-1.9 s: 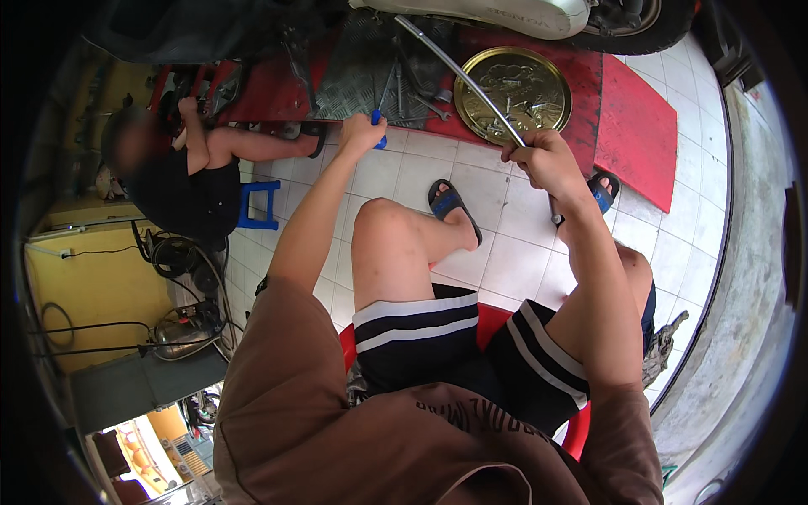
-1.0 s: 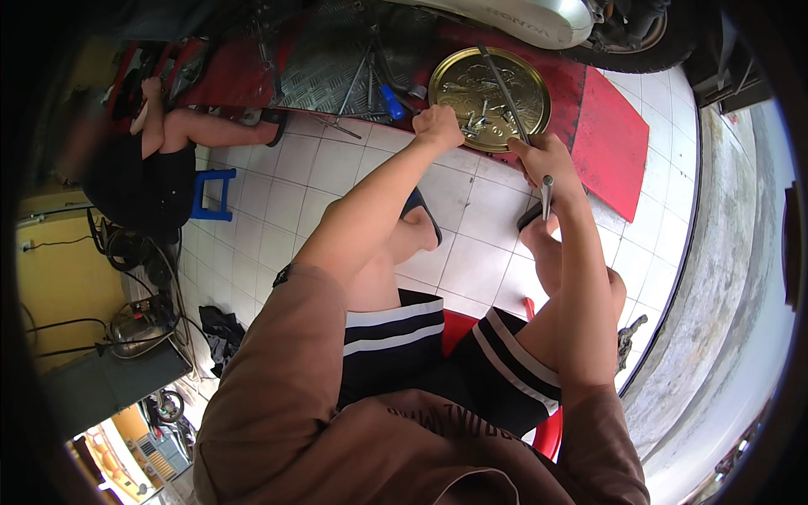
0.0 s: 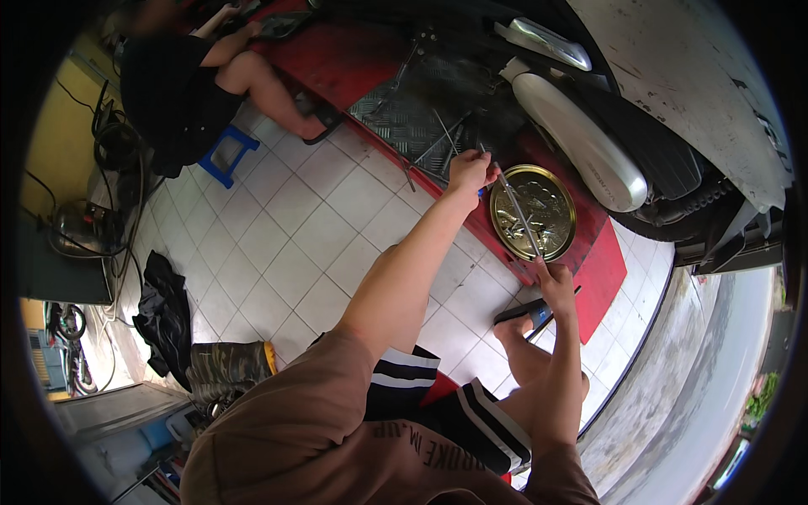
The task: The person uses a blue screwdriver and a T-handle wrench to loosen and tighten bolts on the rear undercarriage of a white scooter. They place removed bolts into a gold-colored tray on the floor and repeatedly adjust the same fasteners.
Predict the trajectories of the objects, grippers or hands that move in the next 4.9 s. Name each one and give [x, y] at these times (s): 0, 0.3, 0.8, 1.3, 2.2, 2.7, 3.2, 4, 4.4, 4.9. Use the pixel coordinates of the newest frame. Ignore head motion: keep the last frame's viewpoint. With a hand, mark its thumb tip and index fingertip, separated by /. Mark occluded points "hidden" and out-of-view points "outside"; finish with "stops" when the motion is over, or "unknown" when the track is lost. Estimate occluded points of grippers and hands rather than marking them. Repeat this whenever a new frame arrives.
steel T-handle wrench: [526, 227] [531, 221] [542, 232] [530, 225] [542, 233] [544, 228] [543, 224] [536, 222] [534, 229] [522, 231]
small steel bolt: [481, 148] [496, 139] [510, 146] [504, 140] [510, 146] [514, 147] [512, 146] [510, 138] stops
left hand: [491, 152]/[492, 155] [501, 143]/[502, 146] [519, 153]/[518, 150] [504, 149]/[507, 151] [513, 153]/[515, 156] [520, 156]/[519, 161] [520, 156]/[520, 160] [516, 148]/[518, 150] stops
right hand: [538, 257]/[538, 275] [544, 254]/[548, 279] [549, 259]/[548, 289] [536, 253]/[532, 265] [550, 257]/[548, 266] [549, 258]/[548, 271] [551, 255]/[550, 274] [542, 251]/[539, 269] [536, 260]/[540, 269] [523, 262]/[522, 273]

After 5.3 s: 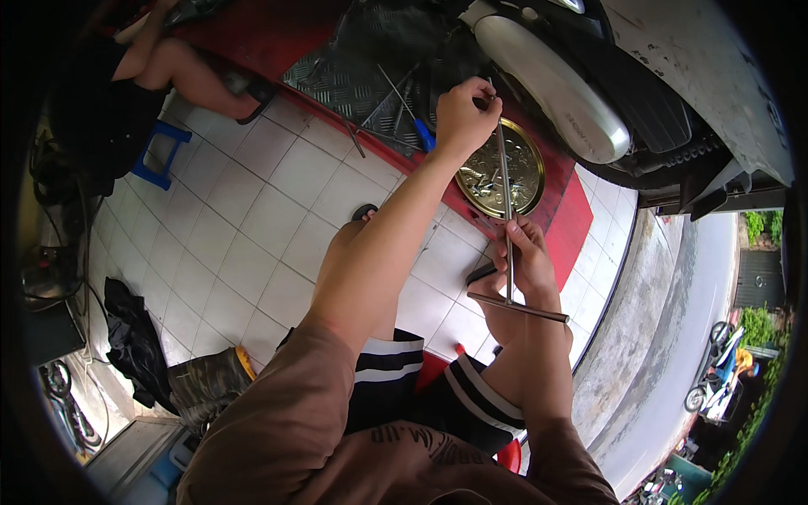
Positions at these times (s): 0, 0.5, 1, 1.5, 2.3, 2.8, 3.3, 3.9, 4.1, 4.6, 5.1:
steel T-handle wrench: [506, 198] [518, 207] [512, 217] [518, 220] [525, 207] [533, 207] [533, 201] [530, 193] [526, 191] [523, 186] [493, 175]
small steel bolt: [490, 82] [506, 102] [515, 117] [503, 122] [535, 115] hidden hidden hidden hidden hidden hidden
left hand: [498, 101]/[492, 94] [520, 137]/[509, 114] [522, 145]/[516, 122] [512, 121]/[504, 119] [538, 123]/[532, 115] [547, 119]/[542, 112] [546, 115]/[537, 106] [547, 110]/[538, 103] [546, 108]/[540, 105] [542, 127]/[542, 136] [528, 131]/[524, 137]
right hand: [510, 220]/[503, 234] [517, 223]/[512, 232] [509, 225]/[501, 235] [523, 229]/[511, 241] [524, 210]/[513, 222] [529, 214]/[514, 223] [529, 203]/[516, 213] [524, 195]/[513, 206] [522, 190]/[510, 200] [523, 172]/[509, 178] [462, 220]/[459, 221]

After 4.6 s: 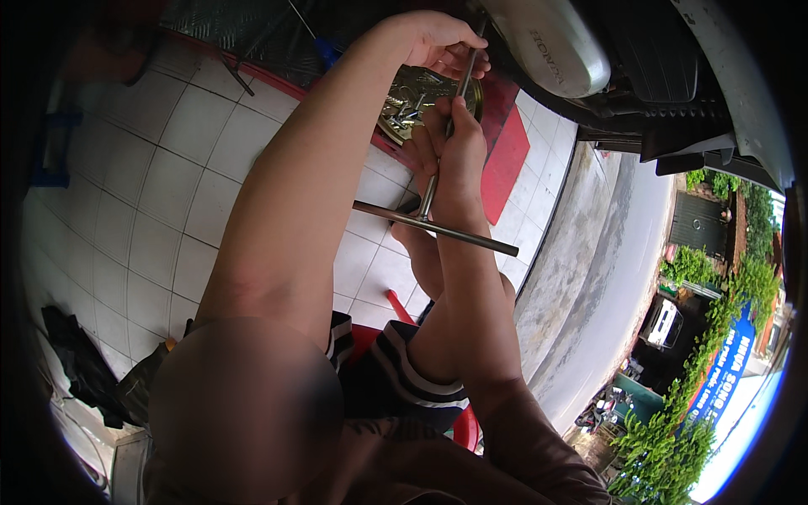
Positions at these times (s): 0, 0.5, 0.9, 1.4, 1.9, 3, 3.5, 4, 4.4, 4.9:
steel T-handle wrench: [456, 114] [414, 101] [401, 102] [417, 78] [420, 91] [427, 88] [428, 89] [430, 88] [437, 90] [437, 86]
left hand: [483, 41]/[482, 51] [464, 44]/[457, 52] [320, 45]/[309, 85] [342, 196]/[325, 160] [354, 205]/[327, 158] [400, 247]/[376, 187] [384, 228]/[354, 167] [404, 248]/[392, 184] [406, 247]/[405, 190] [390, 189]/[400, 143]
right hand: [458, 96]/[438, 105] [371, 170]/[366, 169] [353, 149]/[353, 159] [345, 113]/[349, 129] [372, 130]/[377, 141] [396, 104]/[402, 115] [397, 96]/[399, 113] [400, 90]/[405, 108] [411, 87]/[418, 108] [398, 91]/[400, 102]

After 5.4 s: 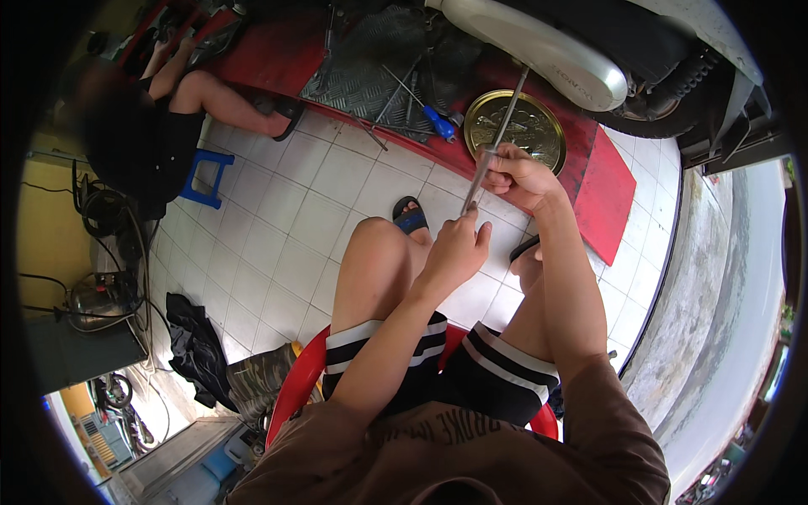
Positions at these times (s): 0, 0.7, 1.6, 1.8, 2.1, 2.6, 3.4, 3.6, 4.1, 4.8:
steel T-handle wrench: [500, 133] [492, 142] [494, 158] [497, 156] [603, 162] [633, 200] [566, 125] [519, 136] [496, 130] [493, 129]
small steel bolt: hidden hidden hidden hidden hidden hidden [479, 99] [432, 92] [414, 85] [409, 84]
left hand: [484, 224]/[480, 200] [456, 172]/[496, 164] [519, 250]/[510, 261] [514, 261]/[500, 262] [507, 233]/[513, 222] [497, 164]/[502, 162] [482, 111]/[486, 104] [436, 95]/[440, 90] [406, 77]/[407, 82] [416, 82]/[417, 85]
right hand: [485, 154]/[485, 161] [489, 160]/[486, 156] [473, 185]/[485, 206] [474, 188]/[487, 215] [562, 150]/[563, 184] [632, 173]/[628, 198] [568, 145]/[570, 171] [535, 150]/[545, 159] [519, 142]/[528, 148] [522, 147]/[530, 149]

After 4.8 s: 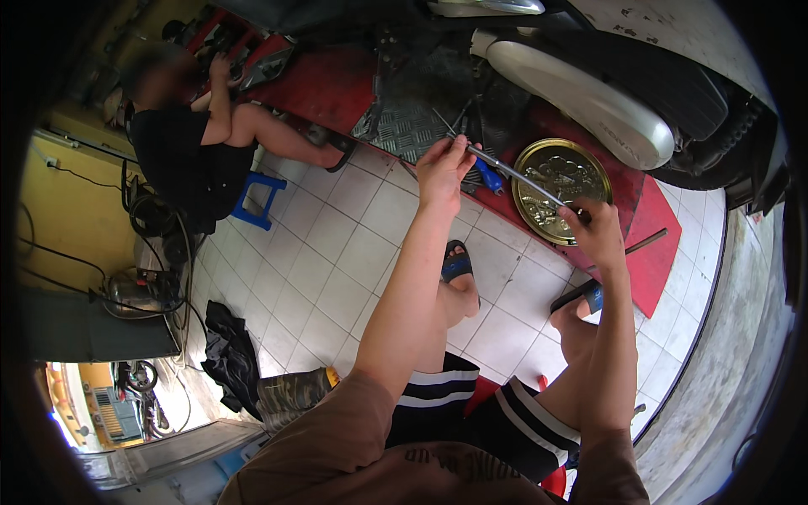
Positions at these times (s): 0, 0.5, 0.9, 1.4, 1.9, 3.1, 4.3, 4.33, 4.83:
steel T-handle wrench: [537, 188] [537, 197] [536, 203] [534, 203] [571, 197] [535, 235] [602, 241] [602, 240] [594, 234]
small steel bolt: [454, 138] [450, 140] [458, 140] [455, 135] [505, 145] [530, 124] [637, 170] [637, 168] [628, 162]
left hand: [460, 136]/[462, 138] [457, 137]/[460, 139] [465, 139]/[467, 142] [468, 137]/[471, 141] [518, 147]/[518, 154] [546, 153]/[540, 146] [627, 197]/[618, 169] [628, 195]/[619, 168] [620, 189]/[609, 159]
right hand: [564, 209]/[572, 209] [551, 212]/[555, 211] [549, 219]/[552, 219] [549, 224]/[553, 226] [597, 222]/[596, 223] [527, 251]/[527, 260] [618, 239]/[594, 258] [618, 237]/[594, 256] [607, 231]/[584, 243]

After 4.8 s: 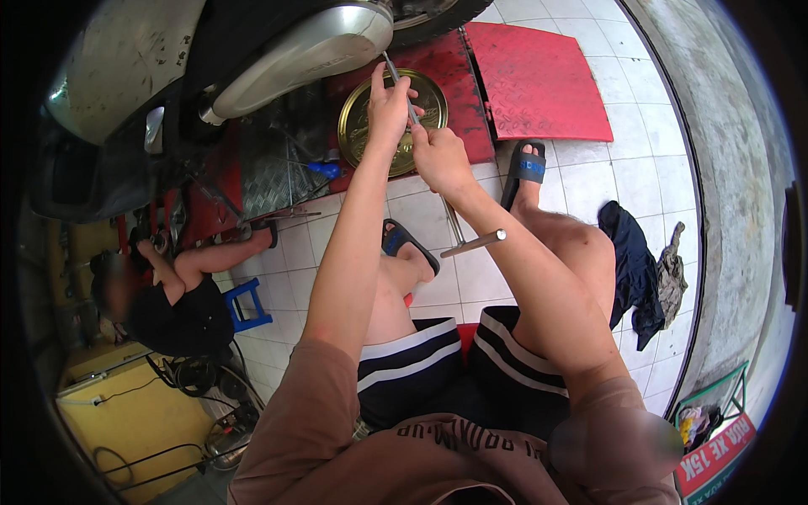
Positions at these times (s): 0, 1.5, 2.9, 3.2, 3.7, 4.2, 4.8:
steel T-handle wrench: [420, 136] [389, 149] [387, 138] stops
left hand: [407, 78]/[386, 65] [474, 258]/[465, 232] [425, 249]/[390, 202] [422, 250]/[377, 205] [409, 253]/[374, 215] [433, 267]/[405, 214] [427, 259]/[379, 211]
right hand: [416, 127]/[415, 153] [391, 200]/[401, 207] [379, 166]/[397, 178] [377, 158]/[393, 170] [374, 160]/[389, 168] [376, 153]/[395, 163] [378, 142]/[397, 155]

